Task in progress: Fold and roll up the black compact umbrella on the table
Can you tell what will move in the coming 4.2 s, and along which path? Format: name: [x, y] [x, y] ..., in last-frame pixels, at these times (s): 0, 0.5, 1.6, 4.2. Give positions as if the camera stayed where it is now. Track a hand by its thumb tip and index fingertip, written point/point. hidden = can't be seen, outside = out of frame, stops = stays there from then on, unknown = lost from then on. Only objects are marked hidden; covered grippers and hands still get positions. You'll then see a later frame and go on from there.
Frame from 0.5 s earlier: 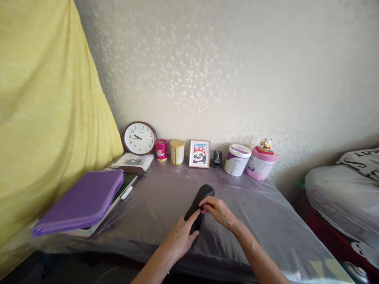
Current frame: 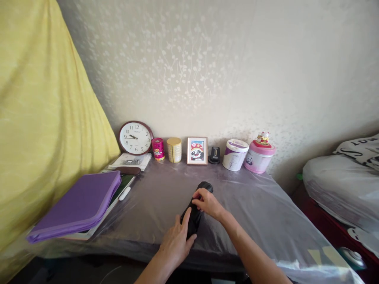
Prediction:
black compact umbrella: [197, 208] [197, 209] [190, 207] [207, 202]
left hand: [191, 234]/[189, 209] [183, 245]/[192, 215] [171, 224]/[167, 203] [202, 231]/[199, 217]
right hand: [196, 200]/[195, 197] [202, 199]/[195, 197] [233, 201]/[227, 201] unknown

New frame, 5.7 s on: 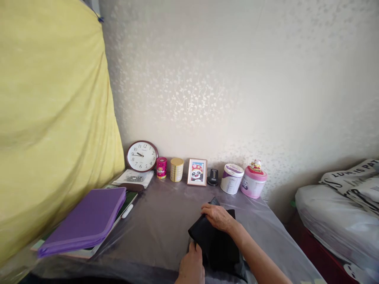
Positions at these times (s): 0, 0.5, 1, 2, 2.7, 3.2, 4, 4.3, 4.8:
black compact umbrella: [212, 235] [213, 236] [214, 237] [216, 238] [218, 240] [218, 237] stops
left hand: [196, 270]/[198, 244] [196, 261]/[200, 245] [201, 272]/[204, 245] unknown
right hand: [208, 215]/[201, 217] [201, 213]/[199, 216] [202, 216]/[199, 219] [207, 217]/[203, 220] [243, 220]/[243, 219] unknown

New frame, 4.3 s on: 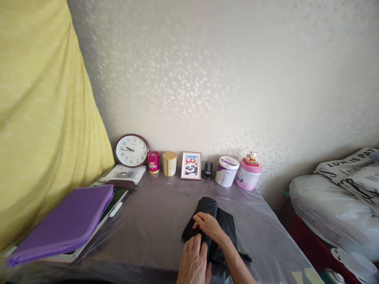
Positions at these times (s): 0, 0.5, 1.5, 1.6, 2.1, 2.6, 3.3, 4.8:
black compact umbrella: [208, 231] [208, 231] [185, 231] stops
left hand: [205, 262]/[205, 241] [196, 260]/[204, 236] [166, 269]/[180, 236] [165, 273]/[179, 236] [165, 281]/[178, 236] [168, 278]/[177, 235] [176, 279]/[177, 244] [176, 268]/[179, 234]
right hand: [196, 216]/[193, 224] [198, 225]/[193, 228] [185, 204]/[183, 201] [186, 204]/[185, 200] [214, 220]/[212, 220] [201, 217]/[201, 219] [181, 211]/[183, 205] [180, 210]/[176, 212]

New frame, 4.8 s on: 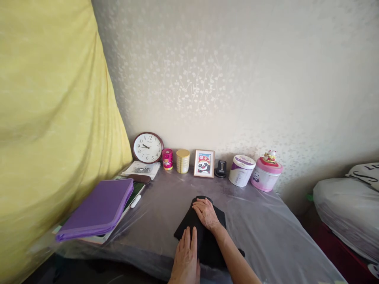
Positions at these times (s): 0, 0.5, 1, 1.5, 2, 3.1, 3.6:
left hand: [193, 262]/[194, 230] [190, 272]/[192, 230] [189, 269]/[193, 230] [189, 270]/[193, 230] [189, 270]/[192, 231] [196, 257]/[199, 229] [192, 268]/[195, 229]
right hand: [195, 207]/[191, 209] [211, 199]/[208, 197] [227, 217]/[223, 222] [220, 211]/[218, 216] [206, 200]/[206, 198] [195, 216]/[190, 215] [198, 209]/[192, 207]

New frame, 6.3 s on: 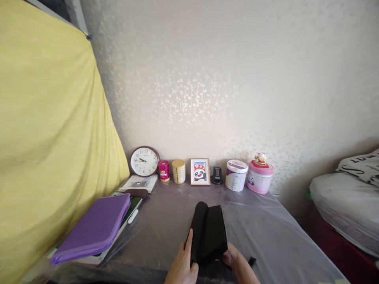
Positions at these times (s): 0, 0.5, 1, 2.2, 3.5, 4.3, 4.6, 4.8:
black compact umbrella: [205, 234] [210, 239] [210, 239] [207, 239] [208, 240] [207, 239] stops
left hand: [190, 265]/[189, 229] [193, 272]/[194, 234] [194, 272]/[193, 234] [202, 259]/[204, 241] [196, 262]/[198, 239] [191, 281]/[194, 240] [192, 282]/[195, 243] [195, 280]/[195, 249]
right hand: [207, 238]/[205, 244] [233, 223]/[228, 224] [222, 224]/[222, 228] [193, 220]/[189, 222] [230, 219]/[229, 219] [213, 219]/[214, 226] [201, 215]/[201, 220] [198, 217]/[198, 214]

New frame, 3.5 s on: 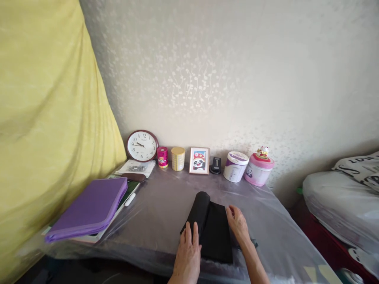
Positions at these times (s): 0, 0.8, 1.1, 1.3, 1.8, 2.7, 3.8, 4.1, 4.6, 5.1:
left hand: [193, 245]/[196, 224] [188, 261]/[192, 225] [189, 262]/[192, 227] [191, 260]/[192, 232] [192, 246]/[194, 236] [197, 243]/[197, 223] [196, 242]/[197, 222] [196, 242]/[196, 222] [192, 245]/[196, 222] [195, 245]/[196, 228]
right hand: [228, 208]/[226, 207] [213, 207]/[213, 214] [200, 203]/[200, 207] [197, 204]/[197, 201] [191, 208]/[188, 216] [195, 208]/[190, 210] [224, 216]/[223, 218] [218, 216]/[218, 216] [207, 203]/[205, 200] [196, 202]/[197, 198]

